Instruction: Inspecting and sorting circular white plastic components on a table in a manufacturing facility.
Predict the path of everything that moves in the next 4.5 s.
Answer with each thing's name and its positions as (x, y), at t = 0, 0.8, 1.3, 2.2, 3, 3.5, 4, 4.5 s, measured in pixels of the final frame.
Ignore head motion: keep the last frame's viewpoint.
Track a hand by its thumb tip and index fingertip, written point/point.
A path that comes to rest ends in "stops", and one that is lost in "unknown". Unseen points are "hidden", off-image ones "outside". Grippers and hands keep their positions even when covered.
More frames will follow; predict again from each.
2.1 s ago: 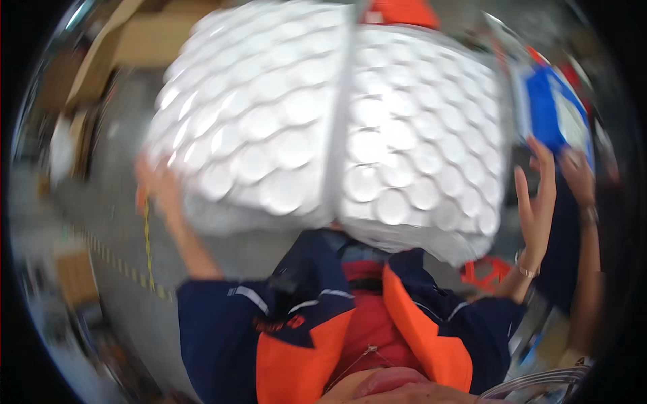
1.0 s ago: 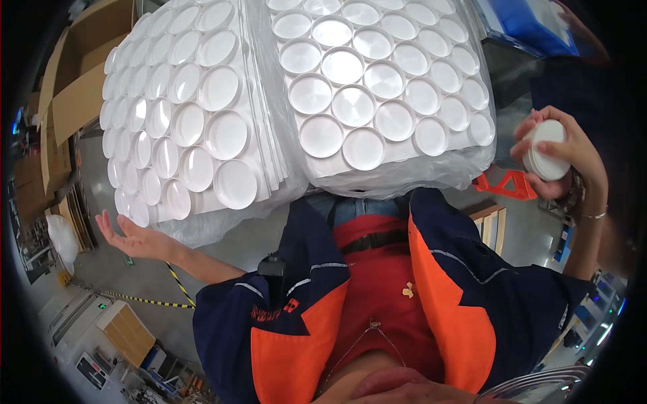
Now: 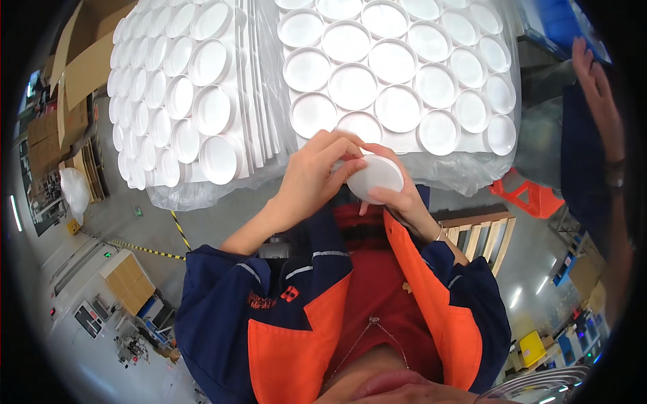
stack of white round liners: (375, 179) (377, 182) (389, 178) (401, 175) (380, 177) (378, 174) (376, 172) (390, 167)
thin white round liner: hidden (370, 180) (373, 164) (357, 136) stops
left hand: (360, 163)/(357, 154) (361, 167)/(358, 156) (360, 144)/(357, 142) (348, 166)/(376, 144) (312, 128)/(315, 117) (332, 151)/(329, 117) (338, 141)/(330, 115) (358, 136)/(355, 128)
right hand: (371, 193)/(361, 145) (370, 192)/(366, 157) (380, 184)/(378, 152) (398, 181)/(399, 146) (376, 182)/(375, 151) (373, 180)/(371, 151) (371, 176)/(371, 146) (386, 166)/(384, 136)

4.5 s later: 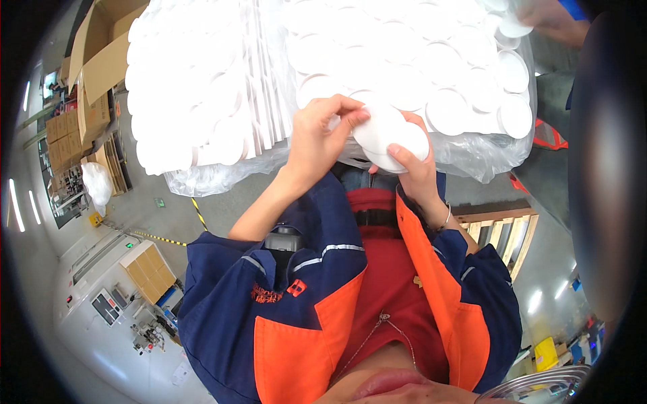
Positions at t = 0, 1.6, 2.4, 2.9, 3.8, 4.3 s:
stack of white round liners: (398, 146) (454, 156) (476, 168) (473, 162) (491, 165) (479, 146)
thin white round liner: (378, 126) (412, 88) stops
thin white round liner: hidden (446, 142) (451, 111) (453, 116) (449, 121) (449, 121)
thin white round liner: hidden hidden hidden hidden (493, 145) (480, 110)
left hand: (363, 115)/(360, 107) (400, 102)/(401, 99) (445, 106)/(446, 101) (465, 127)/(470, 108) (468, 109)/(475, 101) (465, 94)/(463, 88)
right hand: (393, 146)/(391, 116) (453, 156)/(460, 126) (477, 164)/(487, 144) (473, 159)/(481, 138) (495, 158)/(502, 137) (480, 136)/(485, 115)

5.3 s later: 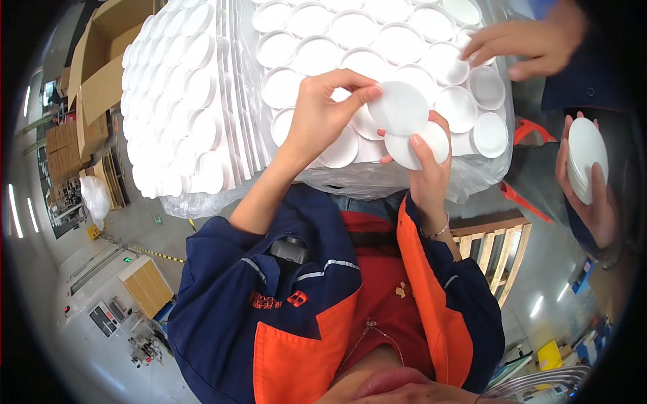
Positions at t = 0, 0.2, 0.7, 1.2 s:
stack of white round liners: (418, 146) (411, 144) (416, 138) (413, 134)
thin white round liner: (398, 108) (400, 116) (363, 70) (363, 72)
left hand: (374, 91)/(377, 84) (385, 99)/(386, 93) (370, 90)/(368, 85) (384, 101)/(385, 79)

